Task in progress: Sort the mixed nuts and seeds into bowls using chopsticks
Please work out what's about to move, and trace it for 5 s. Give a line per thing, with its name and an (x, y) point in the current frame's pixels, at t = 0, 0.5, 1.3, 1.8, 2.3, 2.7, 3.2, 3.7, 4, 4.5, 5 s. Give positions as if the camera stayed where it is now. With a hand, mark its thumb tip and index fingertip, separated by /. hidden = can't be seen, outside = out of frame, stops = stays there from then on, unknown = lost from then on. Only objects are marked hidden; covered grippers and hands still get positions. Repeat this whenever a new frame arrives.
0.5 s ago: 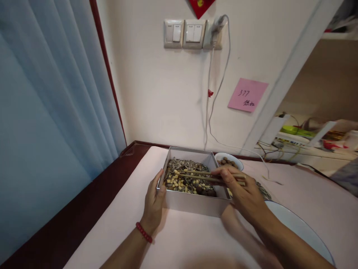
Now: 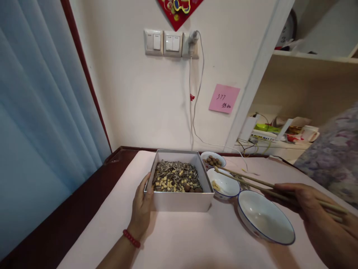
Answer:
wooden chopsticks: (271, 191) (230, 185) (204, 174) (265, 180) (266, 189) (207, 203) (205, 207) (216, 219) (211, 220) (245, 230) (326, 230)
silver box of mixed nuts and seeds: (179, 180) (179, 180) (179, 180) (180, 188) (179, 202) stops
pale peanut: hidden hidden (181, 173) (211, 162) hidden hidden hidden hidden hidden hidden hidden
pale peanut: hidden hidden hidden hidden hidden hidden hidden hidden hidden (188, 200) (239, 185)
left hand: (150, 186)/(150, 173) (149, 186)/(149, 173) (160, 192)/(160, 178) (175, 208)/(172, 213) (142, 172)/(147, 166) (148, 181)/(157, 181) unknown
right hand: (295, 186)/(277, 187) (239, 181)/(228, 183) (209, 169)/(204, 174) (285, 175)/(266, 176) (286, 188)/(265, 187) (214, 200)/(206, 208) (210, 203)/(203, 211) (225, 212)/(218, 221) (220, 214)/(213, 220) (275, 232)/(252, 225) outside/(342, 227)

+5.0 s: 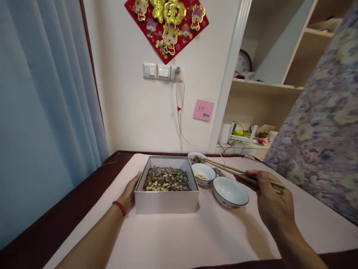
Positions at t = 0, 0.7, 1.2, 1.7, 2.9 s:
wooden chopsticks: (241, 173) (247, 169) (210, 178) (188, 177) (221, 163)
right hand: (259, 170)/(249, 172) (261, 166)/(251, 169) (217, 173)/(210, 179) (193, 170)/(191, 180) (227, 156)/(222, 162)

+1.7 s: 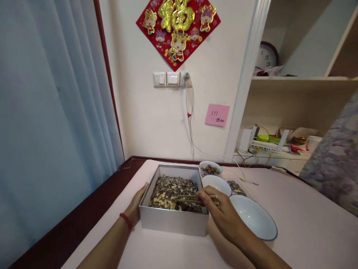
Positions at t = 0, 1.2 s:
wooden chopsticks: (195, 199) (236, 184)
right hand: (200, 192)/(198, 202) (244, 178)/(238, 182)

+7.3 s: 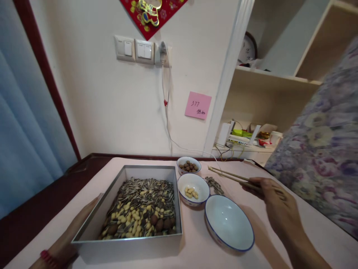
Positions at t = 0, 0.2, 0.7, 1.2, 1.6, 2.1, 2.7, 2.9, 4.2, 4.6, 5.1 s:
wooden chopsticks: (243, 181) (238, 189) (194, 199) (151, 193) (150, 195) (240, 179) (207, 190) (162, 199) (244, 190) (238, 191) (173, 198)
right hand: (261, 179)/(251, 181) (258, 184)/(245, 186) (205, 194)/(197, 195) (159, 185)/(156, 190) (158, 186)/(156, 190) (257, 175)/(246, 176) (229, 184)/(214, 184) (172, 192)/(166, 197) (269, 192)/(253, 190) (264, 194)/(247, 191) (180, 193)/(175, 201)

